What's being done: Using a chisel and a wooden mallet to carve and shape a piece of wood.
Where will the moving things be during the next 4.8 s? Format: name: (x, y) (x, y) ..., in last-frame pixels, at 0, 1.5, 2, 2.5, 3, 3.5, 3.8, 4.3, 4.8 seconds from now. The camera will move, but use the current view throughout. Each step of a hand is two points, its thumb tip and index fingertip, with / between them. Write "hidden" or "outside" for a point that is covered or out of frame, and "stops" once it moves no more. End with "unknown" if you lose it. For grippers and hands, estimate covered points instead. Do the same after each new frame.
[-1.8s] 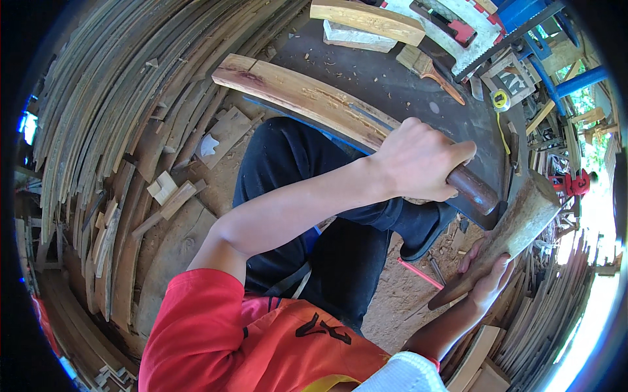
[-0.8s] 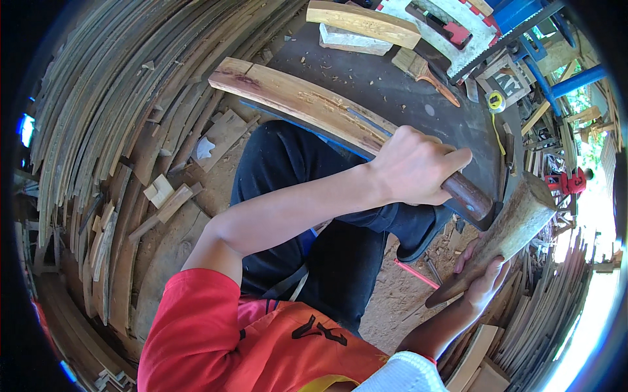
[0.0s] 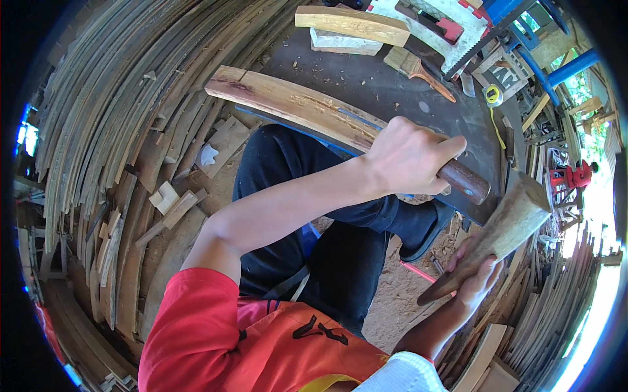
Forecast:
chisel with dark wooden handle: (427, 159) (418, 142) (416, 147) (409, 143) (414, 135) (418, 123) (415, 121) (401, 124) (395, 122)
wooden club mallet: (494, 238) (466, 247) (474, 249) (480, 250) (482, 245) (498, 241) (500, 236) (462, 214) (463, 223)
left hand: (445, 167)/(443, 154) (435, 147)/(438, 141) (434, 156)/(433, 148) (426, 151)/(428, 143) (432, 143)/(429, 133) (440, 136)/(425, 130) (436, 135)/(424, 129) (423, 137)/(417, 128) (416, 139)/(409, 128)
right hand: (496, 262)/(475, 234) (475, 252)/(457, 239) (483, 258)/(465, 239) (493, 249)/(475, 235) (496, 253)/(478, 231) (518, 232)/(495, 212) (520, 223)/(496, 209) (485, 209)/(458, 200) (489, 218)/(461, 211)

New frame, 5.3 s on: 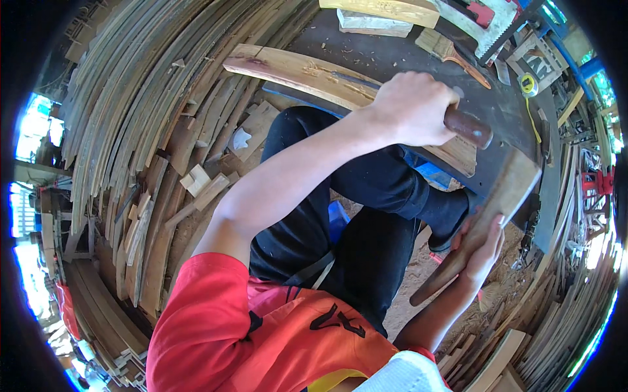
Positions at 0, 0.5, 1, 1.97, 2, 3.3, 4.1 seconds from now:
chisel with dark wooden handle: (424, 108) (246, 25) (283, 57) (268, 70) (259, 68) (310, 62) (222, 60)
wooden club mallet: (486, 225) (458, 236) (455, 243) (453, 225) (452, 229) (458, 234) (474, 250)
long carved wooden plank: (353, 91) (353, 91) (362, 100) (361, 100) (361, 102) (354, 101) (355, 98)
left hand: (446, 124)/(441, 110) (292, 29)/(271, 31) (326, 72)/(319, 59) (301, 77)/(315, 63) (286, 72)/(296, 58) (338, 73)/(333, 59) (237, 66)/(243, 48)
right hand: (503, 215)/(476, 208) (467, 235)/(452, 224) (463, 241)/(451, 231) (454, 231)/(448, 222) (452, 232)/(448, 225) (458, 236)/(454, 232) (476, 249)/(476, 236)

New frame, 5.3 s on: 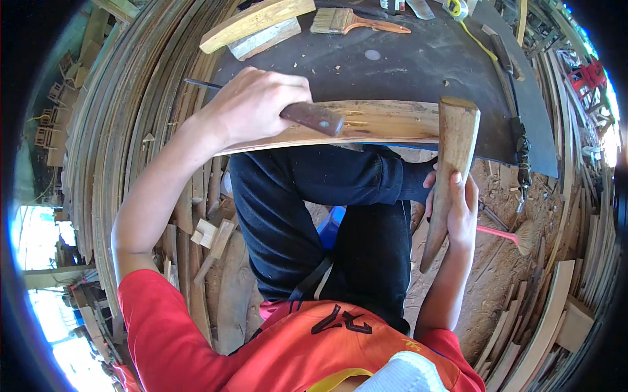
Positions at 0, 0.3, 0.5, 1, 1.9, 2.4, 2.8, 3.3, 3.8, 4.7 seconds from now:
chisel with dark wooden handle: (270, 106) (274, 105) (254, 79) (130, 103) (187, 110) (186, 107) (186, 111) (207, 90) (219, 86) (244, 93)
wooden club mallet: (450, 176) (448, 179) (482, 163) (467, 79) (436, 158) (432, 156) (433, 153) (437, 147) (438, 35) (133, 102)
long carved wooden plank: (343, 122) (345, 119) (327, 120) stops
left hand: (289, 113)/(300, 103) (289, 118)/(299, 101) (283, 89)/(280, 78) (124, 68)/(147, 87) (129, 134)/(179, 86) (140, 76)/(170, 90) (147, 77)/(171, 99) (187, 53)/(204, 80) (213, 46)/(225, 73) (251, 57)/(254, 89)
right hand: (458, 169)/(437, 165) (454, 172)/(437, 167) (480, 156)/(474, 157) (447, 59)/(467, 64) (432, 155)/(430, 139) (427, 146)/(425, 140) (427, 140)/(426, 137) (428, 130)/(434, 136) (426, 42)/(459, 20) (95, 41)/outside

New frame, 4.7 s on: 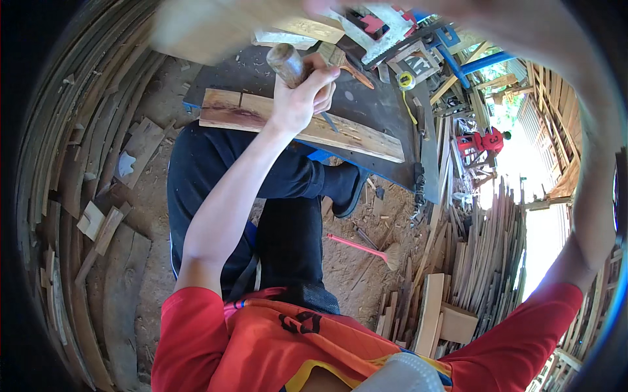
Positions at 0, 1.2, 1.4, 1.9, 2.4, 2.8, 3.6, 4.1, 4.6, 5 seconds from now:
chisel with dark wooden handle: (302, 83) (327, 113) (319, 114) (373, 80) (220, 81) (211, 155) (279, 169) (309, 156) (340, 164) (359, 166)
wooden club mallet: (265, 15) (348, 74) (375, 66) (393, 197) (350, 214) (340, 203) (351, 216) (342, 215) (358, 218) (373, 218)
long carved wooden plank: (309, 125) (309, 125) (309, 125) (309, 125) (309, 125) (335, 136) (364, 150) (341, 138) (368, 153) (376, 157)
left hand: (334, 65)/(313, 86) (345, 88)/(330, 107) (344, 95)/(328, 110) (392, 70)/(378, 73) (240, 44)/(234, 76) (246, 156)/(236, 141) (298, 160)/(281, 161) (326, 168)/(324, 131) (349, 173)/(360, 154) (370, 170)/(370, 156)
right hand: (438, 38)/(443, 16) (402, 84)/(415, 58) (381, 86)/(386, 43) (412, 183)/(393, 179) (350, 210)/(346, 196) (337, 202)/(339, 174) (347, 214)/(343, 198) (335, 224)/(333, 198) (354, 229)/(349, 199) (374, 215)/(370, 197)

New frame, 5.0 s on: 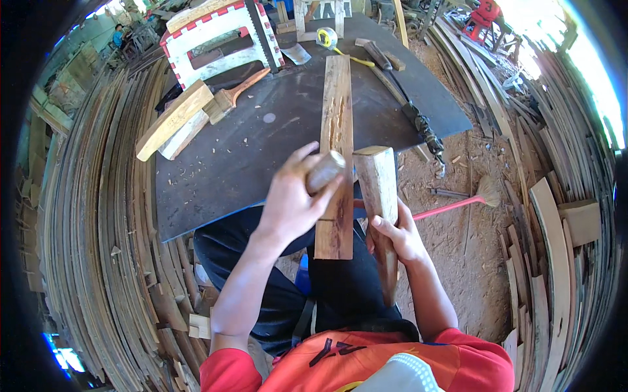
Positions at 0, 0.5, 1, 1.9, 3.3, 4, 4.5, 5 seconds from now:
chisel with dark wooden handle: (314, 181) (294, 286) (323, 236) (314, 229) (327, 195) (309, 171) (314, 167) (309, 158)
wooden club mallet: (382, 216) (385, 226) (405, 216) (396, 311) (415, 271) (401, 235) (396, 226) (395, 218)
long carved wooden plank: (337, 149) (338, 111) stops
left hand: (329, 175)/(322, 159) (283, 326)/(281, 290) (343, 221)/(320, 213) (345, 167)/(331, 199) (342, 150)/(333, 179) (326, 137)/(315, 164) (327, 131)/(319, 158) (331, 126)/(320, 152)
right hand: (371, 217)/(369, 190) (361, 259)/(379, 203) (384, 223)/(400, 197) (402, 312)/(376, 303) (407, 271)/(394, 257) (374, 250)/(361, 227) (371, 233)/(370, 210) (370, 234)/(367, 212)

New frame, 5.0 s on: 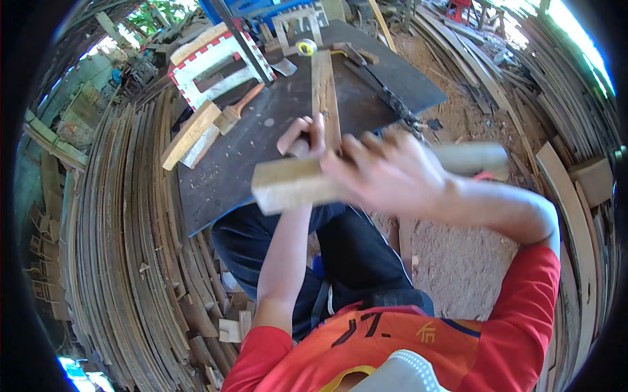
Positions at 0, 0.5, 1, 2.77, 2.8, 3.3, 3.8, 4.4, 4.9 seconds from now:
chisel with dark wooden handle: (302, 143) (307, 143) (304, 141) (306, 133) (306, 136) (299, 135) (288, 133) stops
wooden club mallet: (368, 175) (371, 178) (367, 188) (371, 190) (376, 158) (383, 197) (388, 141) (376, 202) (380, 145)
left hand: (321, 121)/(314, 142) (327, 122)/(322, 142) (337, 121)/(326, 140) (351, 111)/(341, 125) (349, 110)/(338, 124) (346, 139)/(312, 123) (346, 172)/(349, 171) (333, 166)/(344, 172) (335, 169)/(342, 170)
right hand: (352, 192)/(343, 170) (349, 183)/(342, 158) (359, 189)/(350, 161) (377, 184)/(368, 165) (374, 174)/(367, 153) (387, 214)/(376, 177) (382, 171)/(373, 135) (397, 212)/(355, 177) (388, 167)/(367, 140)

